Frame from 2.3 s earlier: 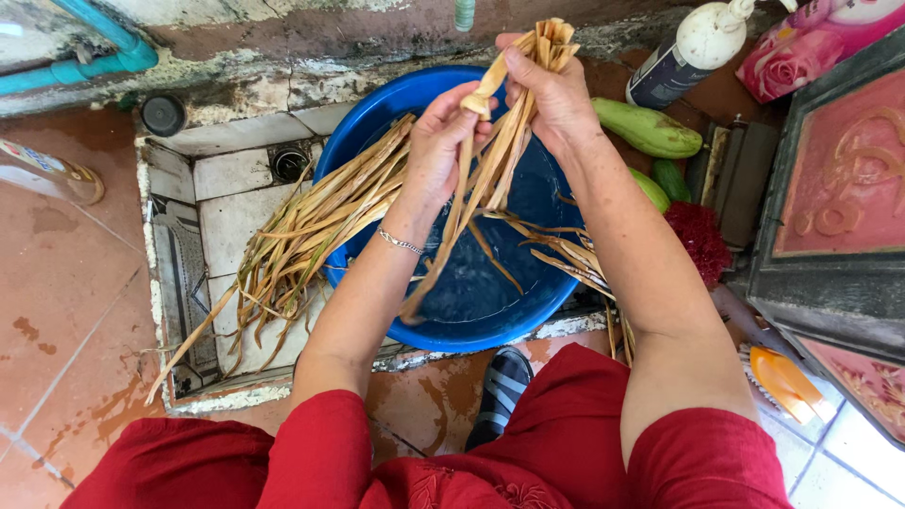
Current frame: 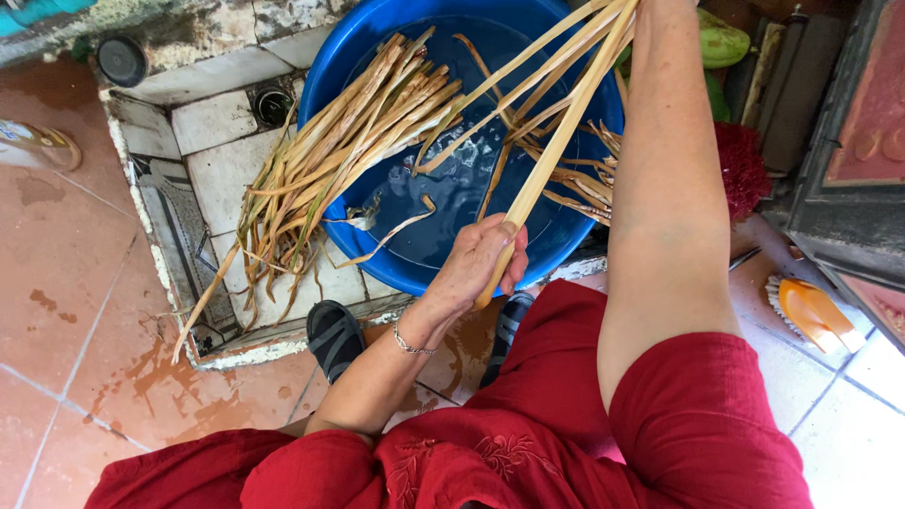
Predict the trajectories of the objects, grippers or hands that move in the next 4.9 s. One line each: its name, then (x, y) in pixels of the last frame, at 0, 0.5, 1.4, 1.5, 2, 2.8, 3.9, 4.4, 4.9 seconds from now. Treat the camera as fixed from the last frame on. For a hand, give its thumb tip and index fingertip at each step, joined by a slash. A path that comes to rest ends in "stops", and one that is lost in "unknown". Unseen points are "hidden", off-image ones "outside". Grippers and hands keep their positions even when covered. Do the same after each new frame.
bunch of long dried leaf strips: (573, 71) (583, 62) (494, 91) (499, 85) (500, 69) (506, 65) (489, 78) (549, 43) (584, 24)
left hand: (511, 224)/(521, 247) (456, 188)/(468, 200) (422, 132)/(412, 96) (411, 128)/(402, 92) (396, 87)/(390, 78) (403, 87)/(399, 79) (437, 59)/(432, 49) (374, 75)/(363, 61) (345, 43)/(335, 37)

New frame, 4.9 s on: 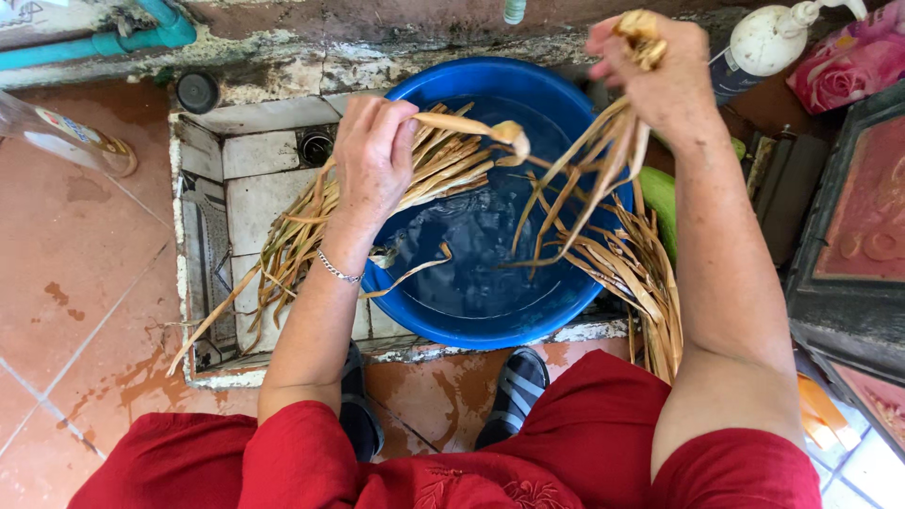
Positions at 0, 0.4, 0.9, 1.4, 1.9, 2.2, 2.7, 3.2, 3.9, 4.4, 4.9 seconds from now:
bunch of long dried leaf strips: (615, 130) (546, 163) (535, 147) (537, 154) (534, 155) (528, 161) (562, 165) (587, 168) (528, 174) (504, 154) (516, 157)
left hand: (417, 117)/(411, 112) (435, 112)/(435, 98) (453, 132)/(451, 131) (459, 135)/(458, 140) (493, 152)/(489, 121) (487, 143)/(481, 135) (407, 233)/(412, 228) (477, 220)/(464, 195) (477, 210)/(485, 201) (525, 219)/(524, 152) (455, 230)/(432, 192)
right hand: (583, 60)/(574, 45) (498, 135)/(493, 135) (497, 119)/(499, 113) (496, 129)/(503, 122) (501, 132)/(502, 122) (495, 141)/(497, 129) unknown

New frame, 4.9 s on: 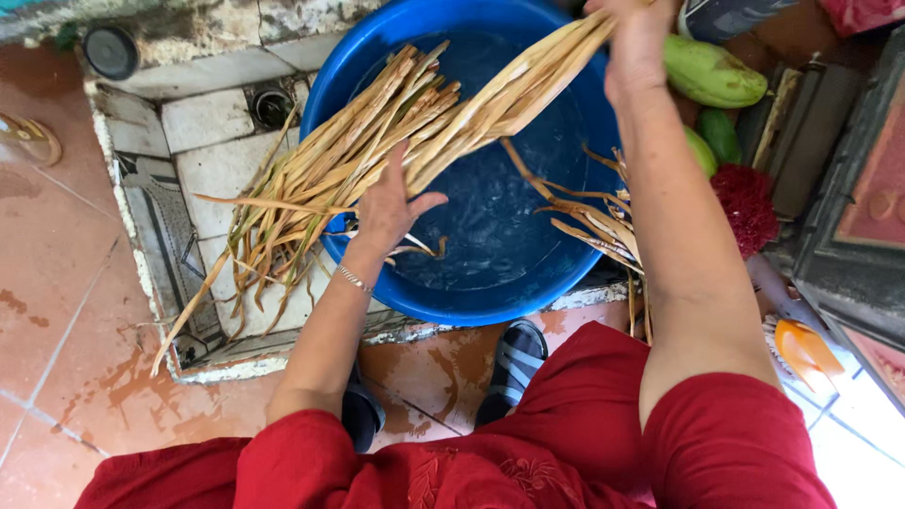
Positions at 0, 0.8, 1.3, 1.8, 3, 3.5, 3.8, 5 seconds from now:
bunch of long dried leaf strips: (502, 102) (489, 183) (504, 121) hidden (654, 365) hidden hidden hidden
left hand: (438, 192)/(408, 150) (433, 238)/(428, 224) (445, 231)/(426, 183) (393, 128)/(390, 99) (313, 164)/(312, 149) (367, 167)/(352, 167) (382, 147)/(381, 142) (439, 161)/(447, 179)

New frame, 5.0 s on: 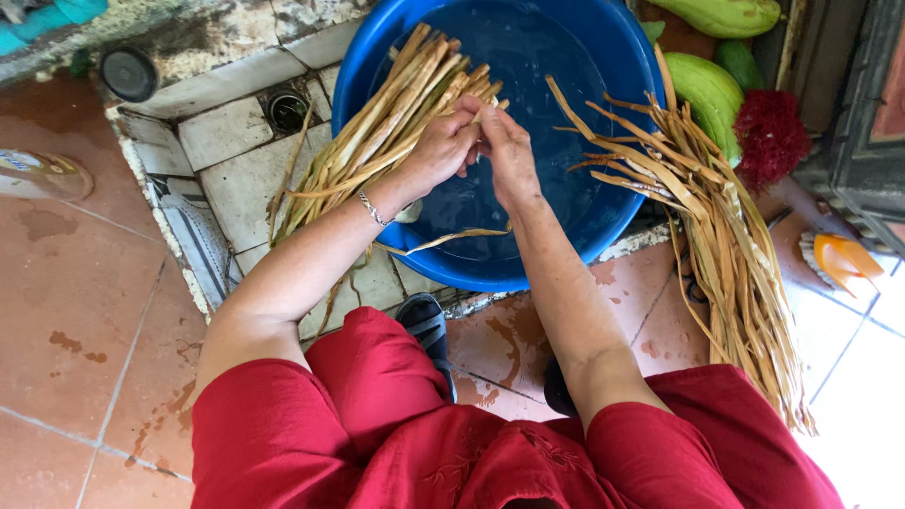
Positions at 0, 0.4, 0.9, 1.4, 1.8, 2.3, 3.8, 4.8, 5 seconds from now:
bunch of long dried leaf strips: (445, 130) (480, 146) (526, 155) (500, 172) (466, 232) (490, 161) (497, 130) (479, 221) (501, 212)
left hand: (479, 122)/(487, 139) (479, 147)/(476, 178) (446, 206)/(444, 224) (381, 255)/(365, 256) (400, 154)/(395, 146) (414, 152)/(408, 152) (456, 175)/(453, 190) (428, 184)/(418, 168) (417, 161)/(417, 154)
right hand: (488, 105)/(464, 105) (537, 81)/(521, 77) unknown

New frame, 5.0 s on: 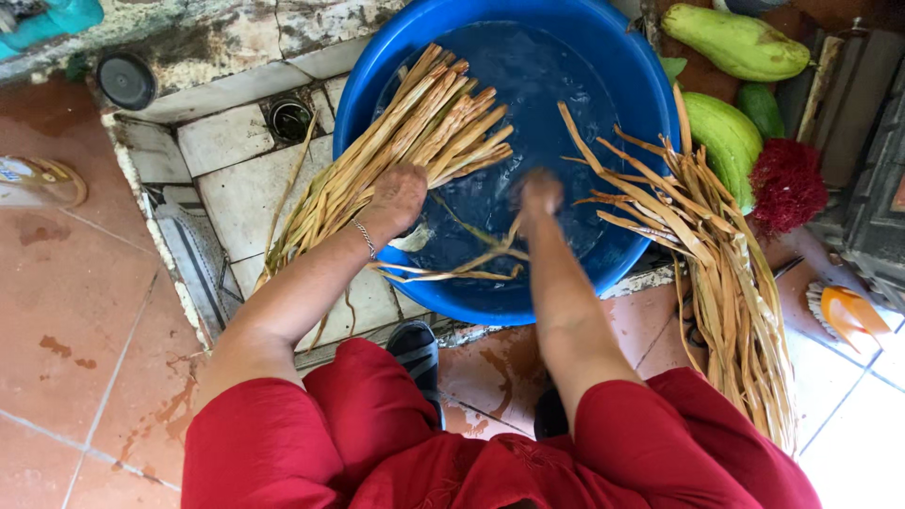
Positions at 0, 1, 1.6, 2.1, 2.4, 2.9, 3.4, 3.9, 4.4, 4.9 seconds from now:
bunch of long dried leaf strips: (502, 238) (473, 142) (466, 160) (460, 170) (459, 183) (488, 158) (518, 172) (531, 174) (546, 180) (503, 185)
left hand: (420, 182)/(420, 174) (469, 108)/(446, 84) (495, 86)/(490, 103) (489, 114)/(487, 139) (486, 124)/(486, 154) (490, 161)/(493, 186) (475, 220)/(475, 244) (458, 249)/(459, 275) (433, 296)/(433, 302) (350, 282)/(352, 280)
right hand: (533, 150)/(519, 162) (496, 63)/(481, 46) (511, 63)/(491, 64) (511, 64)/(492, 72) (516, 59)/(497, 61) (549, 62)/(528, 66) (622, 76)/(595, 75) (656, 71)/(638, 69) (682, 68)/(662, 64) (591, 60)/(583, 79)

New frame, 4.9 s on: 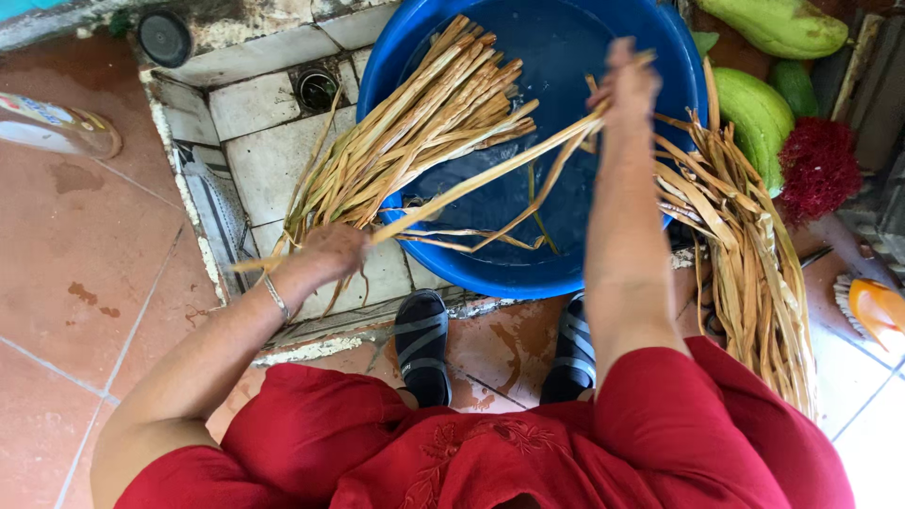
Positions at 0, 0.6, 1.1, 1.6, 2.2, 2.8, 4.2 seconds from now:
bunch of long dried leaf strips: (523, 158) (477, 200) (512, 138) (486, 130) (530, 87) (546, 126) (492, 177)
left hand: (365, 250)/(368, 249) (398, 241)/(388, 242) (507, 91)/(503, 69) (543, 29)/(539, 61) (515, 96)/(514, 133) (491, 182)/(489, 205) (363, 232)/(360, 232)
right hand: (621, 33)/(612, 53) (534, 146)/(542, 155) (549, 48)/(545, 38) outside outside (697, 3)/outside (513, 96)/(516, 100)

